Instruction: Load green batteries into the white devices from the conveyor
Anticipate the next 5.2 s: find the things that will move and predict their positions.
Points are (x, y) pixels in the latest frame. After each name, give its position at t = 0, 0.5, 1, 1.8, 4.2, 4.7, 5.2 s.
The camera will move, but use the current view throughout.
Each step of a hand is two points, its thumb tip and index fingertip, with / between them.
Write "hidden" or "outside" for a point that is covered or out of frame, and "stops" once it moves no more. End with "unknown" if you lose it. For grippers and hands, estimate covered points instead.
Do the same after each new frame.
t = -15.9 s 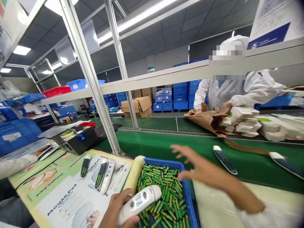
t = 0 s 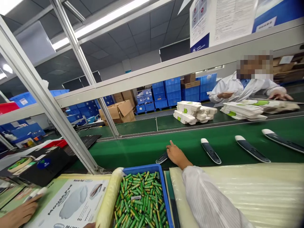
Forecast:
white and navy thermometer: (164, 156) (170, 154) (175, 148) (230, 148) (230, 148) (230, 148) hidden
white and navy thermometer: hidden (47, 207) (47, 207) (122, 214) (192, 146) stops
white and navy thermometer: hidden hidden (49, 204) (49, 204) (136, 161) (174, 149) (181, 149)
white and navy thermometer: hidden hidden hidden hidden (66, 205) (66, 205) (84, 221)
right hand: (169, 151)/(167, 148) (166, 155)/(169, 148) (172, 151)/(175, 144) (139, 225)/(121, 209) (139, 164)/(140, 154) (172, 146)/(173, 144) (179, 145)/(180, 145)

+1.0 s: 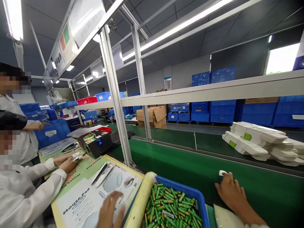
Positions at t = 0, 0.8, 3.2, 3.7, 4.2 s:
white and navy thermometer: (223, 179) outside outside outside hidden
white and navy thermometer: (104, 175) (157, 220) outside stops
white and navy thermometer: (99, 173) (99, 173) (167, 171) (219, 179) (232, 184)
white and navy thermometer: hidden hidden (117, 182) (117, 182) (127, 203)
left hand: (117, 197)/(117, 188) outside/(153, 220) unknown
right hand: (216, 180)/(222, 174) outside/(154, 213) (178, 178)/(179, 168) (219, 175)/(219, 172) (230, 178)/(230, 178)

